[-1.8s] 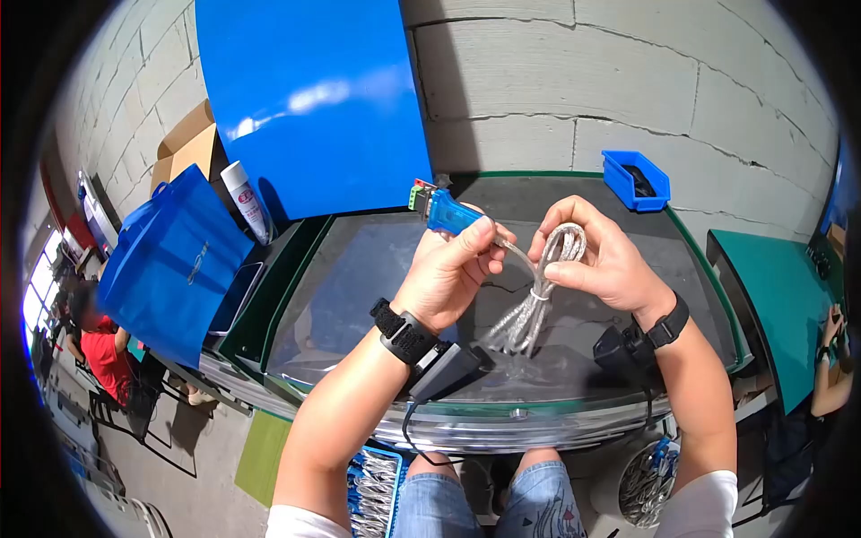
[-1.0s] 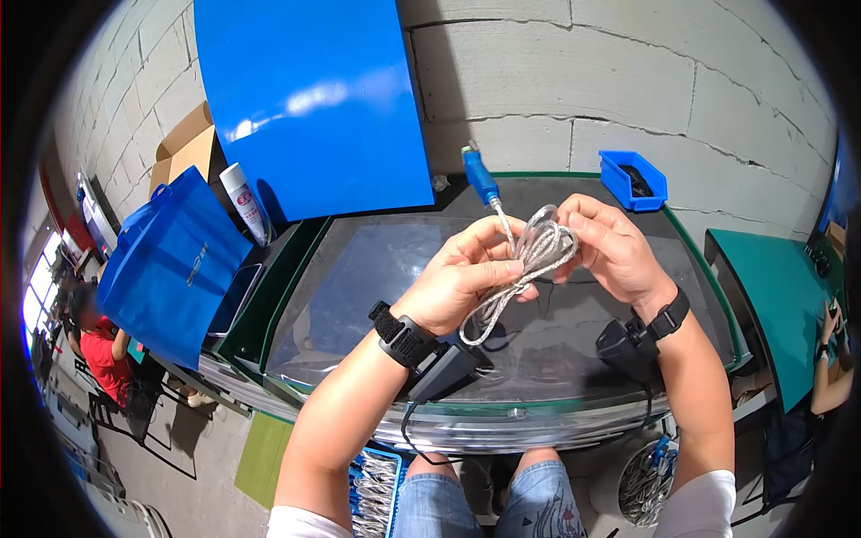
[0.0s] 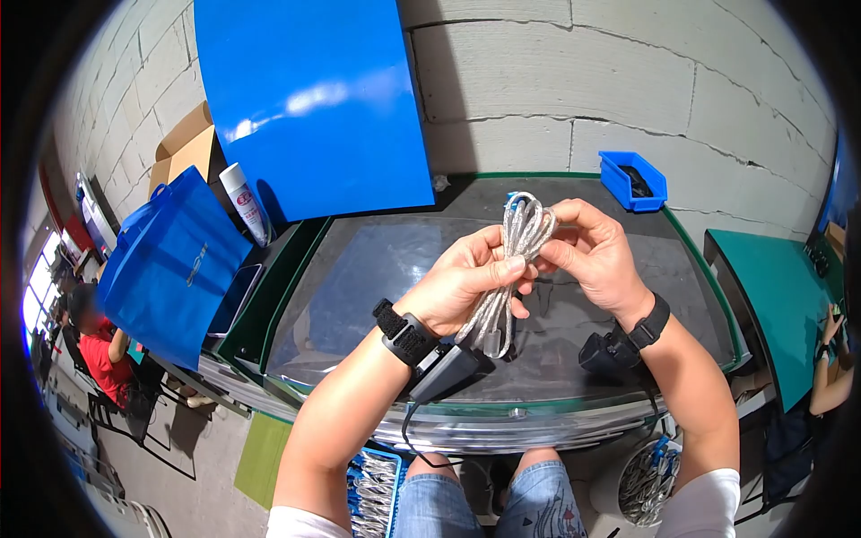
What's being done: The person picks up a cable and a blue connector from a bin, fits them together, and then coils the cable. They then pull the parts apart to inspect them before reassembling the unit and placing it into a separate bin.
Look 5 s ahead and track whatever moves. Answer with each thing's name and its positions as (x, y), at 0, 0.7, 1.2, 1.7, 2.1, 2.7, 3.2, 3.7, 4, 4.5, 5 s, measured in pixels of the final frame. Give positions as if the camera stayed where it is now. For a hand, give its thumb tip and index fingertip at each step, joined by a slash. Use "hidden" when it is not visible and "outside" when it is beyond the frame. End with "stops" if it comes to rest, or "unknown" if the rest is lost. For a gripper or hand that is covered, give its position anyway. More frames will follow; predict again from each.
coiled silver cable with blue connector: (510, 269) (488, 249) (491, 251) (507, 268) (500, 252) (470, 237) (466, 241) (472, 239) (472, 239) (478, 242) (461, 232)
left hand: (525, 258)/(537, 239) (497, 234)/(503, 217) (509, 244)/(510, 221) (521, 256)/(529, 242) (509, 241)/(508, 228) (505, 255)/(488, 211) (505, 253)/(486, 220) (491, 245)/(492, 220) (491, 251)/(491, 218) (495, 252)/(497, 224) (505, 249)/(479, 205)
right hand: (544, 246)/(542, 226) (553, 252)/(563, 247) (544, 261)/(541, 238) (543, 256)/(545, 246) (550, 233)/(554, 225) (540, 256)/(534, 248) (539, 262)/(522, 258) (537, 268)/(537, 255) (536, 276)/(536, 263) (540, 275)/(545, 265) (538, 263)/(534, 255)

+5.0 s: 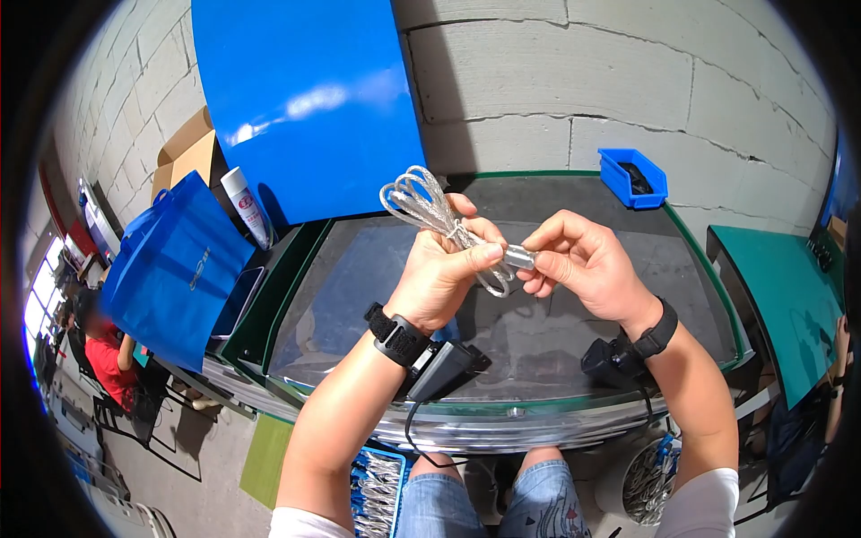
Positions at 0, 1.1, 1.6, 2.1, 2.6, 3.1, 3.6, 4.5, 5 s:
coiled silver cable with blue connector: (457, 233) (452, 234) (473, 236) (548, 236) (779, 433) (706, 474) hidden hidden hidden
left hand: (501, 249)/(476, 205) (497, 255)/(478, 201) (502, 250)/(501, 215) (522, 272)/(533, 260) (482, 243)/(494, 235) (354, 254)/(370, 230) (294, 398)/(294, 382) (369, 499)/(370, 498) (388, 492)/(385, 493)
right hand: (534, 262)/(531, 254) (541, 265)/(533, 252) (524, 270)/(522, 237) (546, 268)/(540, 255) (763, 449)/(773, 429) (695, 485)/(708, 478) (665, 492)/(671, 492) (559, 478)/(555, 478) (518, 478)/(515, 477)

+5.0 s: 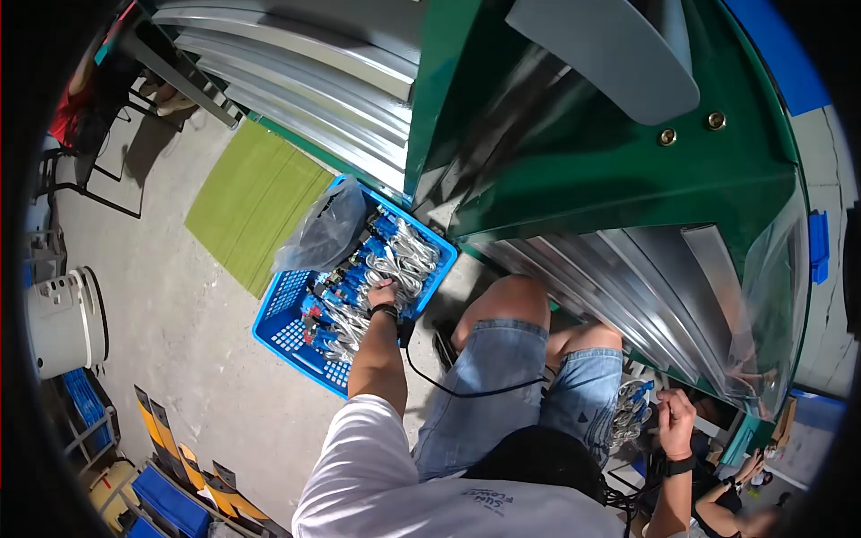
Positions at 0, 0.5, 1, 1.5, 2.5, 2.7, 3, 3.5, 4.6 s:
coiled silver cable with blue connector: (382, 278) (360, 279) (761, 503) hidden (848, 314) (847, 318) hidden (842, 355) hidden
left hand: (395, 283)/(389, 281) (356, 272)/(361, 276) unknown
right hand: (667, 402)/(664, 399) (674, 411)/(671, 405) (730, 494)/(753, 490) unknown

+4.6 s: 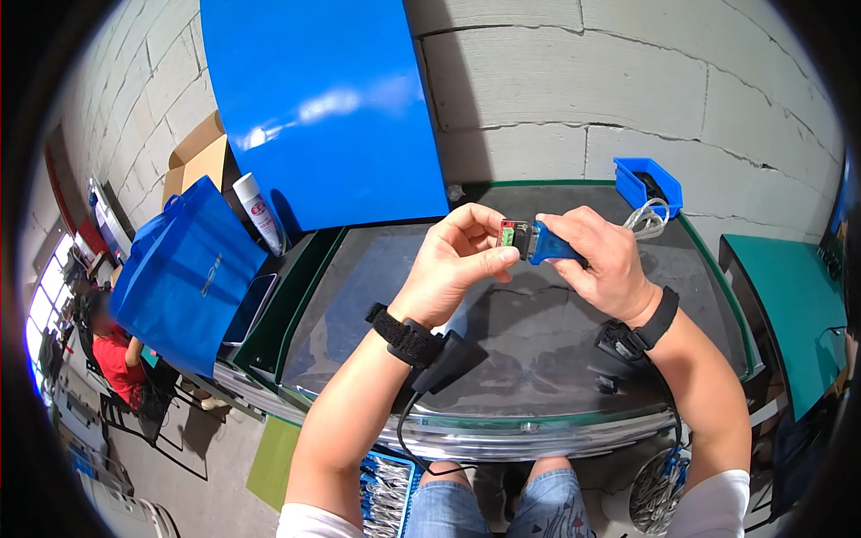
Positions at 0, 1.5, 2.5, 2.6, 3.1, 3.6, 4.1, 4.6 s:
coiled silver cable with blue connector: (599, 242) (575, 251) (573, 246) (575, 246) (596, 253) stops
small serial adapter with green terminal block: (513, 235) (499, 246) (506, 260) (505, 261) (505, 248) stops
left hand: (518, 248)/(506, 228) (482, 229)/(507, 212) (487, 242)/(518, 228) (489, 242)/(518, 229) (493, 239)/(500, 221) (498, 243)/(495, 224) (501, 239)/(498, 220) (497, 233)/(494, 219)
right hand: (558, 259)/(546, 218) (543, 269)/(540, 232) (547, 279)/(550, 243) (547, 279)/(550, 244) (547, 277)/(541, 231) (547, 274)/(540, 228) stops

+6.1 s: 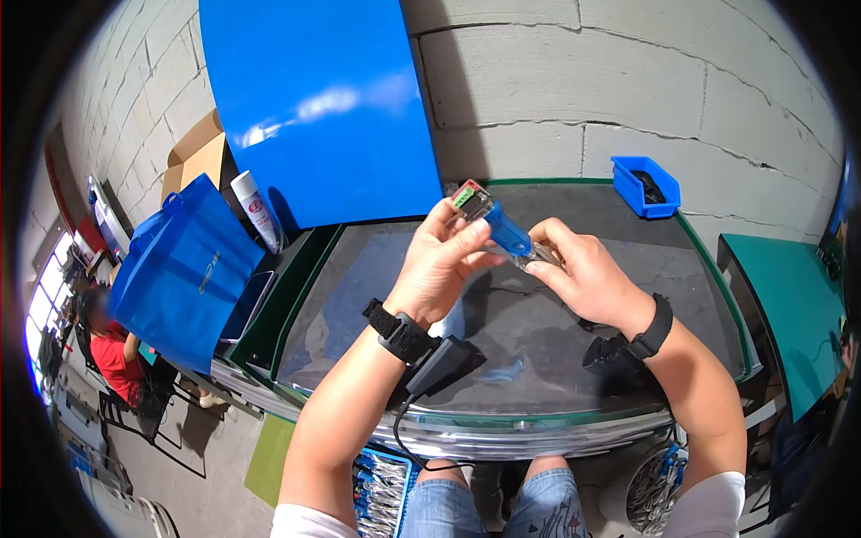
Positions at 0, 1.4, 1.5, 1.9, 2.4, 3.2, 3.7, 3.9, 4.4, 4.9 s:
coiled silver cable with blue connector: (541, 253) (543, 284) (542, 284) (529, 279) (523, 288) (494, 245) (477, 235) (484, 241) (498, 246) (461, 245)
small serial adapter with green terminal block: (471, 200) (450, 215) (449, 214) (448, 179) (454, 173) (480, 157) (409, 148) (431, 164) (451, 152) (415, 199)
left hand: (483, 218)/(482, 198) (476, 213)/(477, 230) (470, 215)/(479, 227) (509, 236)/(513, 210) (510, 246)/(515, 233) (504, 238)/(494, 212) (490, 231)/(477, 204) (492, 232)/(487, 213) (507, 245)/(504, 220) (510, 254)/(495, 226)
right hand: (532, 271)/(532, 246) (527, 290)/(513, 267) (526, 290)/(512, 265) (517, 272)/(509, 236) (531, 260)/(534, 233) (551, 238)/(553, 224) (544, 247)/(544, 227) (549, 241)/(546, 219) (568, 216)/(551, 216) (515, 279)/(528, 283)

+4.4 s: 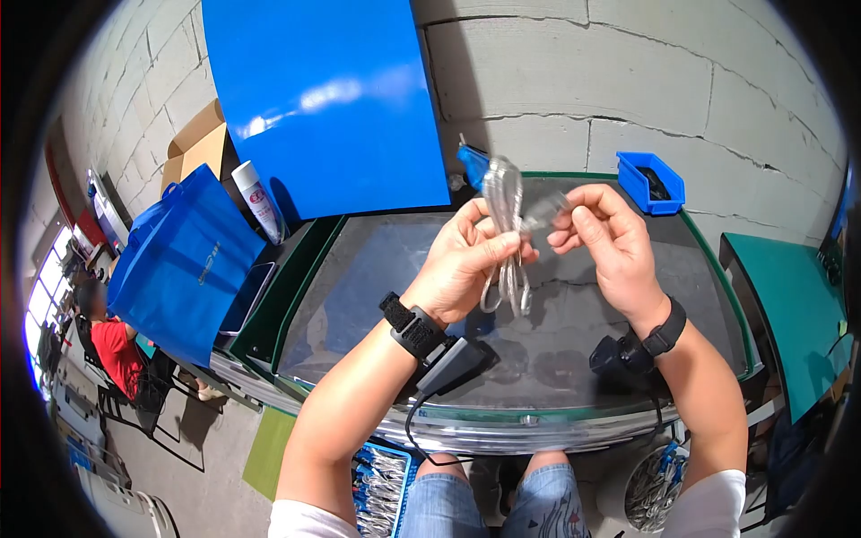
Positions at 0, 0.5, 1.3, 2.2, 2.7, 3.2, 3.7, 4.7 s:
coiled silver cable with blue connector: (509, 238) (470, 237) (450, 229) (458, 233) (462, 235) (471, 238) (477, 250) (508, 264)
small serial adapter with green terminal block: (463, 141) (425, 188) (368, 267) (362, 255) (363, 253) (371, 264) (368, 241) (407, 262)
left hand: (519, 237)/(515, 212) (521, 246)/(505, 218) (493, 218)/(488, 214) (503, 224)/(494, 227) (505, 230)/(492, 235) (528, 253)/(506, 239) (528, 278)/(509, 257) (541, 288)/(563, 248)
right hand: (580, 209)/(563, 208) (525, 272)/(537, 276) (526, 268)/(535, 253) (532, 269)/(544, 264) (524, 279)/(539, 263) (553, 236)/(553, 278) (564, 247)/(544, 292) (529, 306)/(533, 288)

